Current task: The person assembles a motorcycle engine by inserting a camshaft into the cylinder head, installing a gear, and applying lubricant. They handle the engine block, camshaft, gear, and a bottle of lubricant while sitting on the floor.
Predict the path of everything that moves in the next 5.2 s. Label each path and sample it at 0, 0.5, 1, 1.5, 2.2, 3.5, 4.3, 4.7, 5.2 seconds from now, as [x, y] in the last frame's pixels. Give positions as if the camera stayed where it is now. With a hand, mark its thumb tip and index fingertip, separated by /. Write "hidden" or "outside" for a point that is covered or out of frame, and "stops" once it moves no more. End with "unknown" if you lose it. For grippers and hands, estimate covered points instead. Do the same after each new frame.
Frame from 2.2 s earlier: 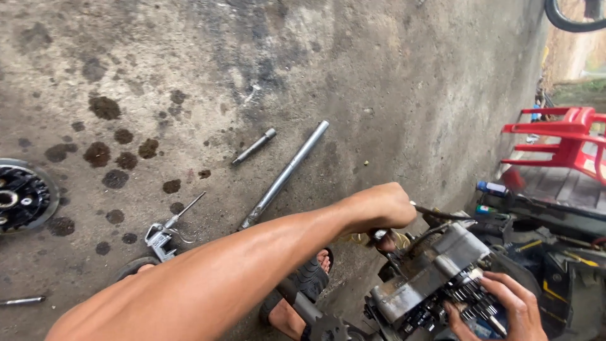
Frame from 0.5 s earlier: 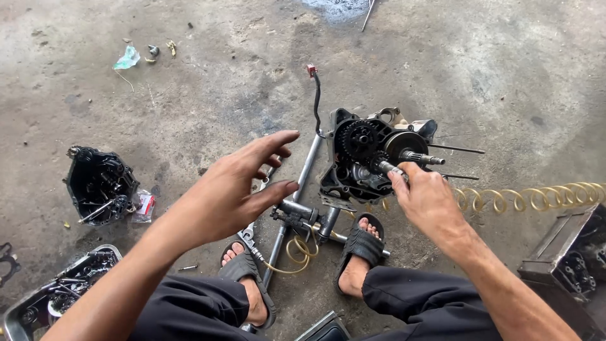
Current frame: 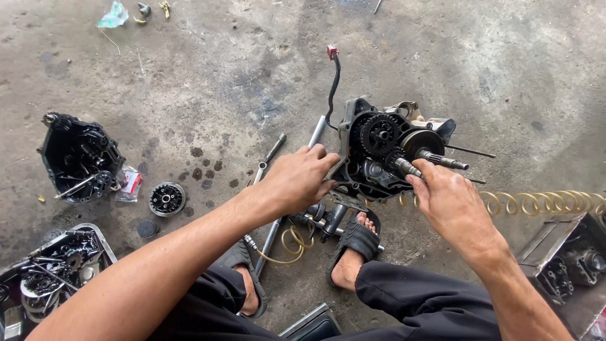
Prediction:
open engine block with gears: [388, 152] [398, 152] [401, 155] [404, 156] [398, 158] [387, 151] [385, 154] [390, 154] [396, 153]
splined steel gear shaft: [405, 168] [403, 169] [411, 164] [408, 166] [404, 168] [411, 179] [402, 168] [404, 163] [413, 163]
left hand: [333, 185]/[334, 165] [355, 160]/[387, 126] [381, 142]/[409, 128] [372, 163]/[414, 125] [390, 145]/[406, 129] [415, 137]/[418, 132] [403, 144]/[410, 134] [394, 146]/[395, 137] [385, 140]/[398, 127]
right hand: [414, 176]/[412, 164] [411, 185]/[409, 166] [426, 179]/[412, 159] [423, 182]/[409, 167] [415, 177]/[411, 167] [426, 189]/[417, 179] [417, 176]/[407, 166] [432, 174]/[409, 159] [414, 177]/[419, 157]

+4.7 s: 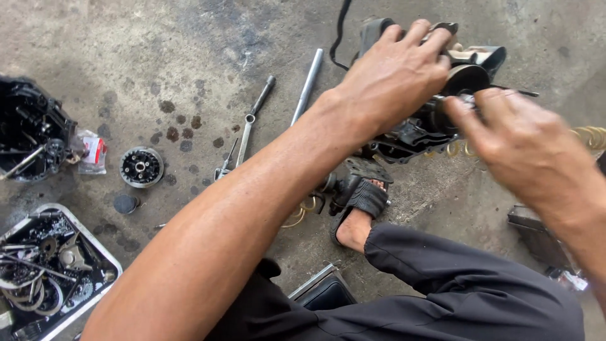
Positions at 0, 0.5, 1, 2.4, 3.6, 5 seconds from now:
open engine block with gears: [426, 93] [410, 96] [396, 94] [382, 97] [393, 91] [393, 71]
splined steel gear shaft: [445, 104] [462, 104] [470, 100] [470, 100] [461, 94] [467, 115]
left hand: [432, 80]/[433, 68] [423, 72]/[442, 52] [393, 106]/[446, 49] [405, 105]/[439, 36] [366, 101]/[352, 89] outside
right hand: [484, 117]/[454, 98] [462, 123]/[474, 95] [433, 148]/[450, 154] [458, 147]/[475, 155] [448, 110]/[488, 117] [539, 120]/[574, 83]

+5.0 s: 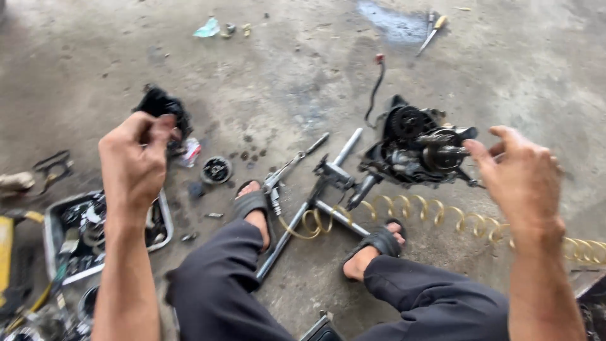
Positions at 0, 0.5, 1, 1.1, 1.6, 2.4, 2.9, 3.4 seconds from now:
left hand: [170, 121]/[176, 141] outside outside outside [158, 329]/[146, 329] [184, 302]/[182, 293] [216, 283]/[209, 278] [215, 276]/[209, 273]

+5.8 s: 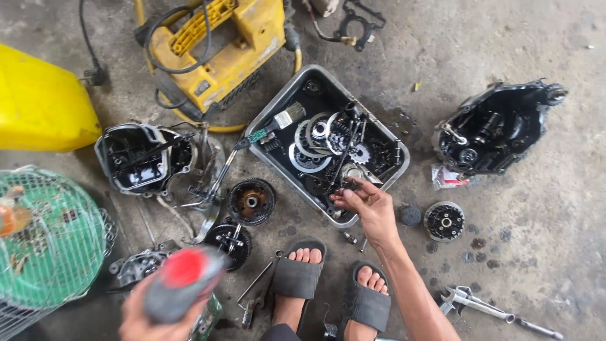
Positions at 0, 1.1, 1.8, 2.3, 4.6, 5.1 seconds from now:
small dark metal engine part: [345, 188] [379, 185] [382, 185] [381, 187] hidden hidden
right hand: [346, 191]/[346, 178] [383, 185]/[379, 178] [384, 163]/[377, 182] [389, 161]/[385, 182] [472, 291]/[476, 282] unknown

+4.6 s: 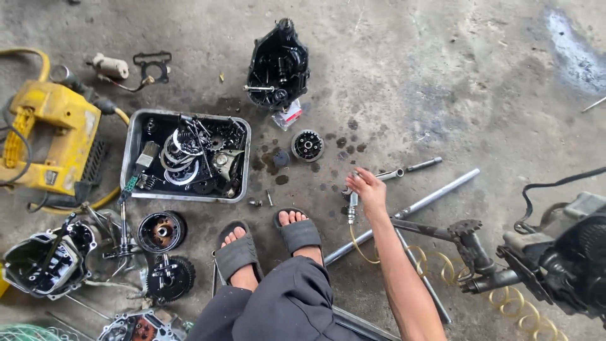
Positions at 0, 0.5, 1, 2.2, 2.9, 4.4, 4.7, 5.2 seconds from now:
silver air blow gun: [354, 191] [348, 197] [341, 202] [375, 160] [377, 157] [343, 205] stops
small dark metal engine part: hidden hidden hidden [403, 133] [417, 151] outside [549, 261] hidden

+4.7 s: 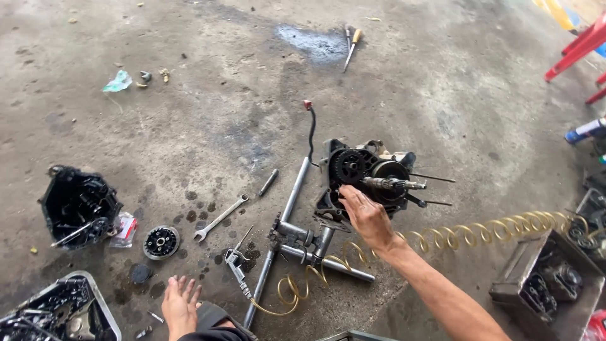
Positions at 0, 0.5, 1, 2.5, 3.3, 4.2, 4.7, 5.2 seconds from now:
left hand: [171, 280]/[178, 277] [183, 287]/[187, 284] [185, 286]/[187, 284] [169, 278]/[178, 275] [151, 302]/[161, 298] stops
right hand: [342, 204]/[341, 188] [341, 192]/[338, 182] [349, 191]/[341, 177] unknown

